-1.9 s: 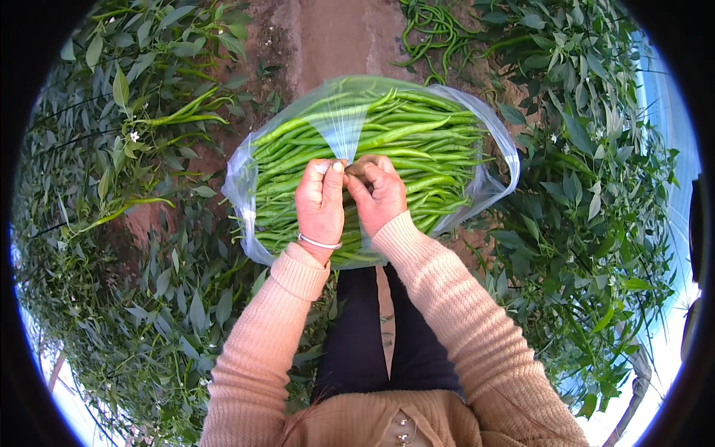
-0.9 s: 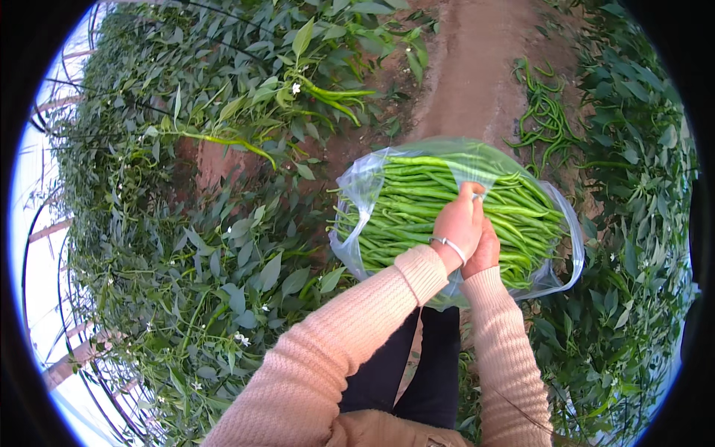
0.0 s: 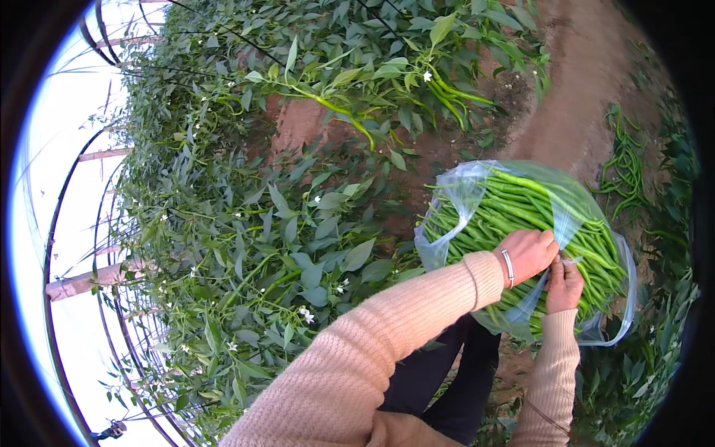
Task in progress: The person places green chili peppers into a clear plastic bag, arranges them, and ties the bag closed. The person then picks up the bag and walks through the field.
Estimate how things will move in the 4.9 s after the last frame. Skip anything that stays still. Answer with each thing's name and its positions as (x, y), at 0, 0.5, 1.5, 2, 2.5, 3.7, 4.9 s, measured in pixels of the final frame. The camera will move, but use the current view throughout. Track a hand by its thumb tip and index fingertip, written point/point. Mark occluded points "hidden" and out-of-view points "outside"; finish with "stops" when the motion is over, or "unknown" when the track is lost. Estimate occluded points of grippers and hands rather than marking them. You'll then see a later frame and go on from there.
clear plastic bag of green chili peppers: (525, 248) (523, 249) (534, 252) stops
left hand: (543, 256)/(543, 252) (534, 266)/(535, 261) (548, 261)/(544, 255) (554, 247)/(555, 249) (552, 252)/(549, 248) (536, 306)/(568, 275) (457, 179)/(456, 175)
right hand: (555, 257)/(550, 253) (554, 263)/(556, 257) (556, 257)/(560, 251) (555, 257)/(560, 252) (550, 257)/(558, 256) (544, 315)/(558, 306) (530, 248)/(562, 226)

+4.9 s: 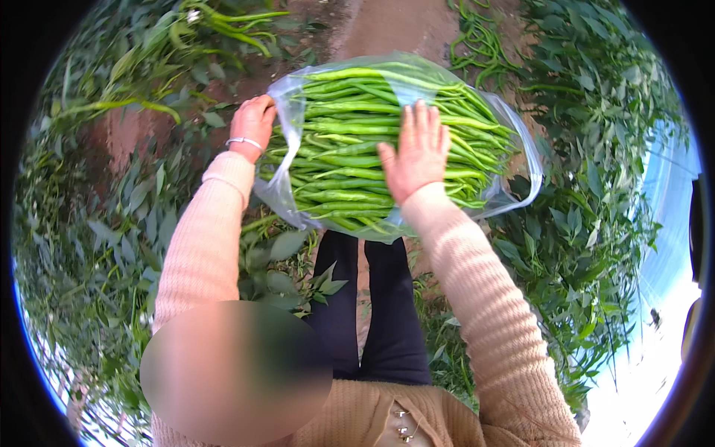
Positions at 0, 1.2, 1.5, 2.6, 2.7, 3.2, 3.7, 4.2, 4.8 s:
clear plastic bag of green chili peppers: (393, 148) (403, 146) (404, 144) (403, 151) (402, 149) (401, 147) (401, 147) (409, 153) (425, 164)
left hand: (273, 110)/(270, 106) (395, 158)/(384, 112) (396, 137)/(384, 94) (409, 230)/(430, 217) (408, 216)/(423, 201) (416, 204)/(414, 198) (406, 213)/(401, 210) (433, 217)/(423, 210) (427, 230)/(431, 224)
right hand: (380, 143)/(409, 106) (454, 136)/(457, 121) (472, 130)/(478, 112) (437, 208)/(442, 218) (434, 213)/(433, 220) (433, 218)/(424, 224) (426, 218)/(418, 226) (428, 215)/(421, 221) (463, 244)/(452, 247)

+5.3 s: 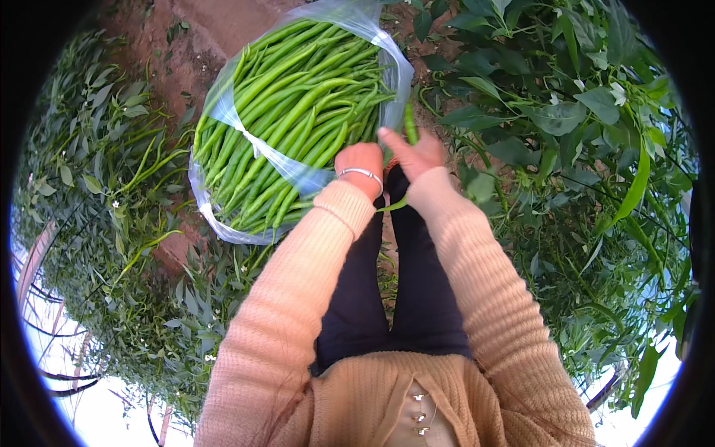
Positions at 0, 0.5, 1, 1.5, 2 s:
long curved green chili pepper: (414, 163) (418, 130) stops
left hand: (368, 161)/(368, 156) (379, 162)/(352, 129) (386, 159)/(357, 122) (401, 167)/(377, 127) (384, 154)/(351, 131)
right hand: (384, 133)/(400, 133) (397, 118)/(405, 121) (399, 129)/(401, 124) stops

